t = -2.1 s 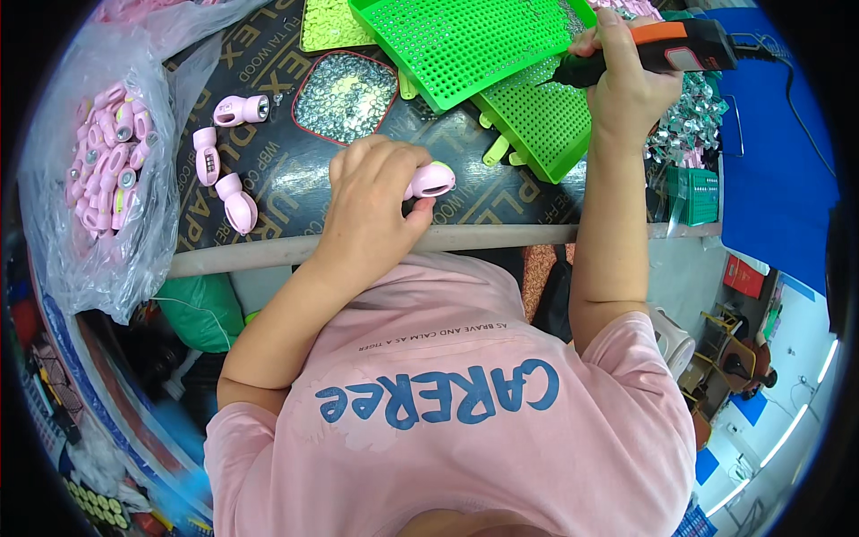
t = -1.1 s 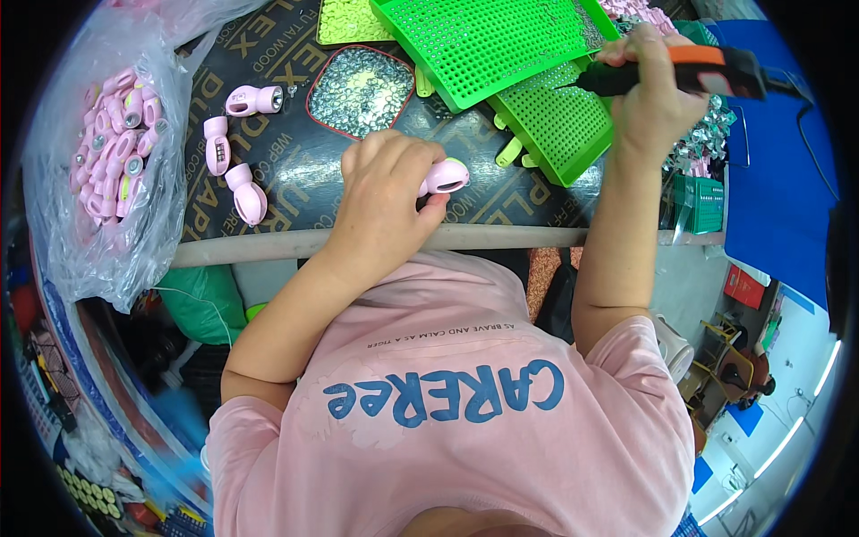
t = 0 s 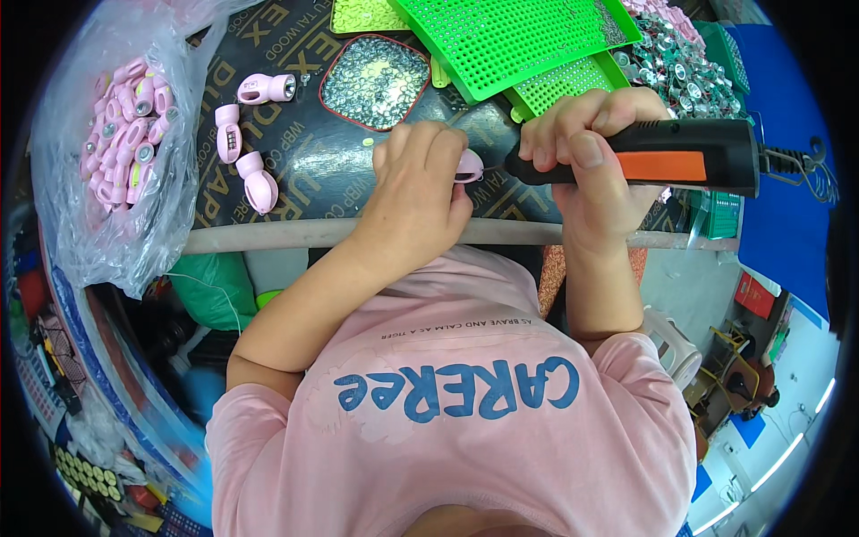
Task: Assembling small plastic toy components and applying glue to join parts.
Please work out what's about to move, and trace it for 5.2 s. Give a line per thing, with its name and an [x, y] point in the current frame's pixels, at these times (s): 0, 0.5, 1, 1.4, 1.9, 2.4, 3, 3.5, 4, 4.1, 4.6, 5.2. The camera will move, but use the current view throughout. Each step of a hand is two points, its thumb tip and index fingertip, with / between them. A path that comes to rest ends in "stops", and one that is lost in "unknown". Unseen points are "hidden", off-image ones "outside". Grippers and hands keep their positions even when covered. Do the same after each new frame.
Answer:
black and orange electric screwdriver: [644, 154] [644, 176] [678, 168] stops
pink toy flashlight: [266, 89] [266, 89] [266, 89] [294, 111] [342, 151] [407, 150] [395, 162] [395, 170] [390, 171] [391, 169] [396, 173] [450, 190]
yellow-green battery cover: hidden hidden hidden hidden hidden [460, 108] [464, 130] [456, 154] [436, 160] [437, 156] [417, 165] [462, 185]
left hand: [452, 189]/[463, 146] [456, 195]/[461, 150] [113, 142]/[94, 131] [273, 99]/[298, 68] [332, 160]/[340, 122] [395, 164]/[402, 132] [372, 179]/[390, 143] [375, 188]/[379, 155] [367, 188]/[374, 159] [369, 187]/[376, 159] [379, 189]/[387, 163] [430, 203]/[448, 178]
right hand: [556, 135]/[605, 113] [579, 162]/[624, 131] [583, 258]/[596, 214] [420, 171]/[413, 135] [466, 172]/[458, 124] [497, 161]/[485, 117] [481, 147]/[470, 129] [448, 173]/[454, 135] [440, 177]/[429, 142] [440, 175]/[429, 140] [434, 190]/[427, 153] [455, 204]/[461, 175]

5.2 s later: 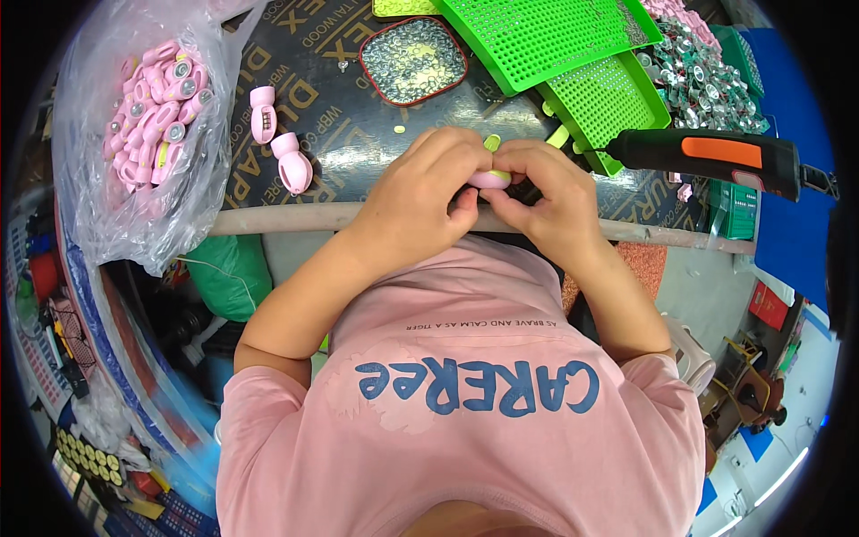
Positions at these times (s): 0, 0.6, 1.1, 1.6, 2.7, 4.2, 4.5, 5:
black and orange electric screwdriver: [707, 154] [704, 153] [669, 3] outside [714, 44] [623, 152] [625, 152] [713, 81]
pink toy flashlight: [486, 179] [491, 179] [500, 173] [500, 173] [503, 174] [498, 168] [498, 163] [512, 170]
yellow-green battery cover: [498, 173] [496, 178] [505, 171] [504, 172] [507, 174] [501, 170] [501, 162] [519, 165]
left hand: [466, 190]/[486, 165] [479, 199]/[493, 185] [487, 198]/[500, 185] [489, 199]/[499, 180] [491, 200]/[501, 183] [493, 208]/[500, 192] [493, 206]/[502, 190] [483, 185]/[511, 164]
right hand: [491, 192]/[498, 164] [695, 138]/[699, 86] outside [543, 4]/outside [702, 4]/outside [496, 143]/[542, 115] [512, 156]/[553, 117] [668, 37]/[677, 44]

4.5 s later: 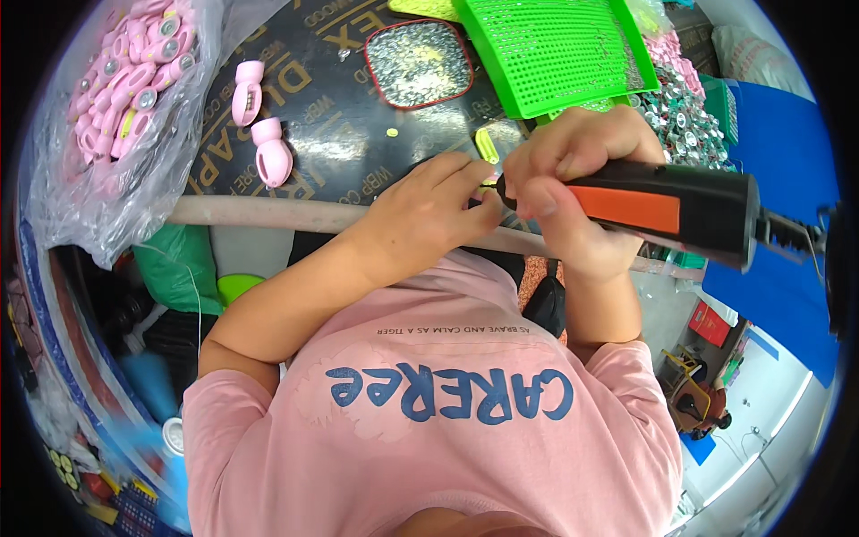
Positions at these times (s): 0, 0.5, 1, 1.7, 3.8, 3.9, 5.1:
black and orange electric screwdriver: [631, 204] [700, 136] [689, 115] [674, 223] [685, 205] stops
pink toy flashlight: [271, 153] [271, 153] [271, 153] [271, 153] [271, 153] [271, 153] [398, 152]
yellow-green battery cover: [487, 146] [487, 146] [487, 146] [487, 146] [487, 146] [487, 146] [455, 158]
left hand: [474, 223]/[486, 209] [465, 200]/[498, 185] [471, 196]/[493, 177] [481, 198]/[494, 167] [166, 30]/[159, 2] [184, 53]/[186, 17] [377, 176]/[380, 143]
right hand: [531, 191]/[581, 164] [671, 92]/[678, 100] [651, 75]/[656, 81] [652, 199]/[662, 188] [446, 254]/[453, 220] [447, 230]/[452, 200] [456, 166]/[449, 146]

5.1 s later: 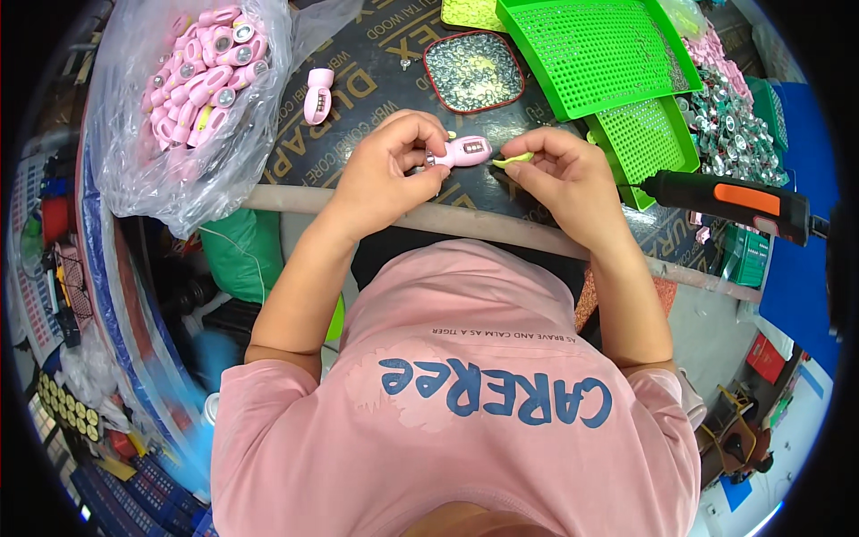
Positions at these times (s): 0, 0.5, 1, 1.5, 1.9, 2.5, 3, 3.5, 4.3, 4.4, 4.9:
pink toy flashlight: [459, 152] [459, 160] [467, 162] [454, 154] [439, 146] [438, 139] [440, 139] [436, 139] [471, 116] [469, 115] [462, 131]
yellow-green battery cover: [513, 160] [504, 155] [504, 160] [488, 147] hidden hidden hidden hidden hidden hidden [498, 155]
left hand: [440, 174]/[442, 143] [434, 148]/[436, 116] [439, 133]/[454, 109] [423, 131]/[427, 101] [408, 147]/[408, 106] [407, 148]/[404, 100] [408, 139]/[418, 92] [406, 142]/[419, 93] [458, 141]/[450, 92] [457, 138]/[452, 90] [447, 135]/[475, 107]
right hand: [514, 168]/[507, 149] [502, 168]/[489, 134] [513, 174]/[490, 130] [494, 148]/[478, 125] [501, 157]/[491, 141] [486, 173]/[480, 133] [485, 150]/[461, 124] [468, 164]/[458, 124] [481, 148]/[491, 109] [480, 150]/[487, 112] [493, 118]/[491, 87]

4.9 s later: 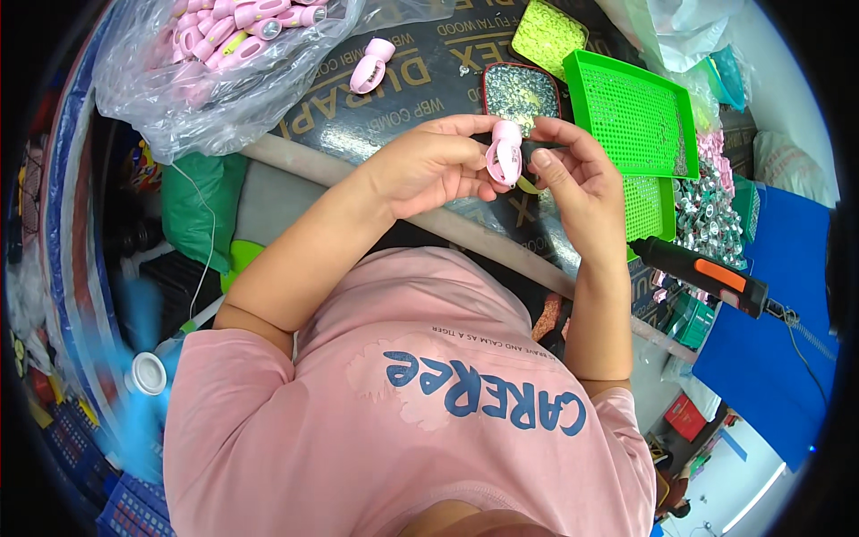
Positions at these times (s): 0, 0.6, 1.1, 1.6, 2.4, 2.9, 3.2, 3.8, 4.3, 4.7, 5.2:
pink toy flashlight: [505, 153] [509, 158] [500, 160] [473, 150] [493, 199] [489, 189] [489, 173] [481, 172] [485, 172] [491, 177] [485, 166]
yellow-green battery cover: [528, 185] hidden hidden [523, 177] [520, 173] [523, 168] [527, 177] [507, 183] [508, 181] [503, 184] [483, 166]
left hand: [493, 152]/[517, 135] [500, 155]/[523, 144] [494, 162]/[504, 130] [455, 150]/[479, 126] [491, 219]/[509, 185] [486, 207]/[502, 174] [491, 194]/[507, 163] [488, 194]/[504, 161] [488, 197]/[508, 159] [488, 201]/[509, 160] [462, 143]/[484, 139]
right hand: [537, 152]/[540, 124] [519, 173]/[523, 133] [518, 182]/[524, 138] [539, 190]/[538, 178] [532, 186]/[538, 177] [531, 189]/[535, 178] [537, 200]/[545, 186] [523, 202]/[532, 191] [524, 203]/[533, 191] [520, 209]/[530, 192] [525, 208]/[542, 180]

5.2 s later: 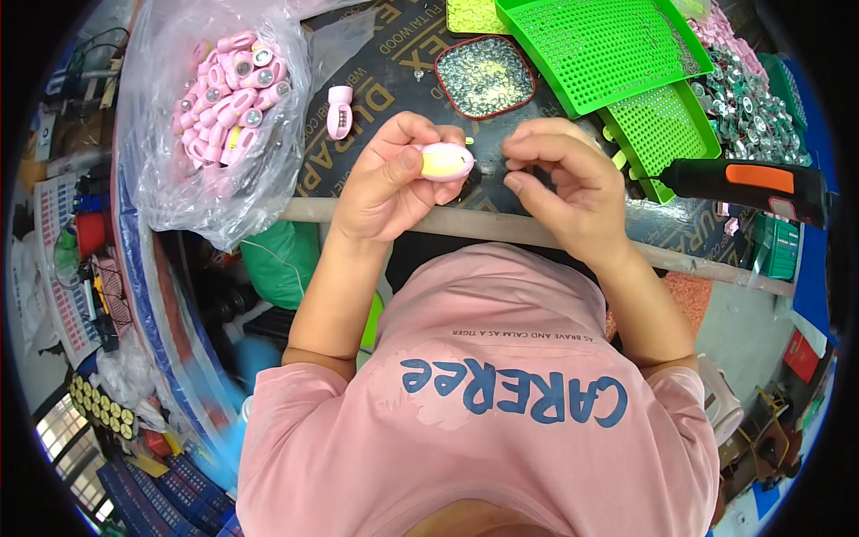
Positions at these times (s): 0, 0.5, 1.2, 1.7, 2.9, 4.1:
pink toy flashlight: [442, 162] [461, 166] [482, 161] [451, 144] [486, 135] [495, 147]
yellow-green battery cover: [443, 162] [480, 174] [500, 154] [519, 202] stops
left hand: [406, 154]/[430, 138] [469, 180]/[469, 142] [473, 170]/[484, 146] [450, 160]/[454, 114] [485, 159]/[479, 98] [501, 163]/[494, 119]
right hand: [512, 183]/[510, 149] [489, 187]/[488, 147] [514, 172]/[515, 144] [514, 160]/[514, 140] [489, 168]/[481, 103] [504, 178]/[481, 115]

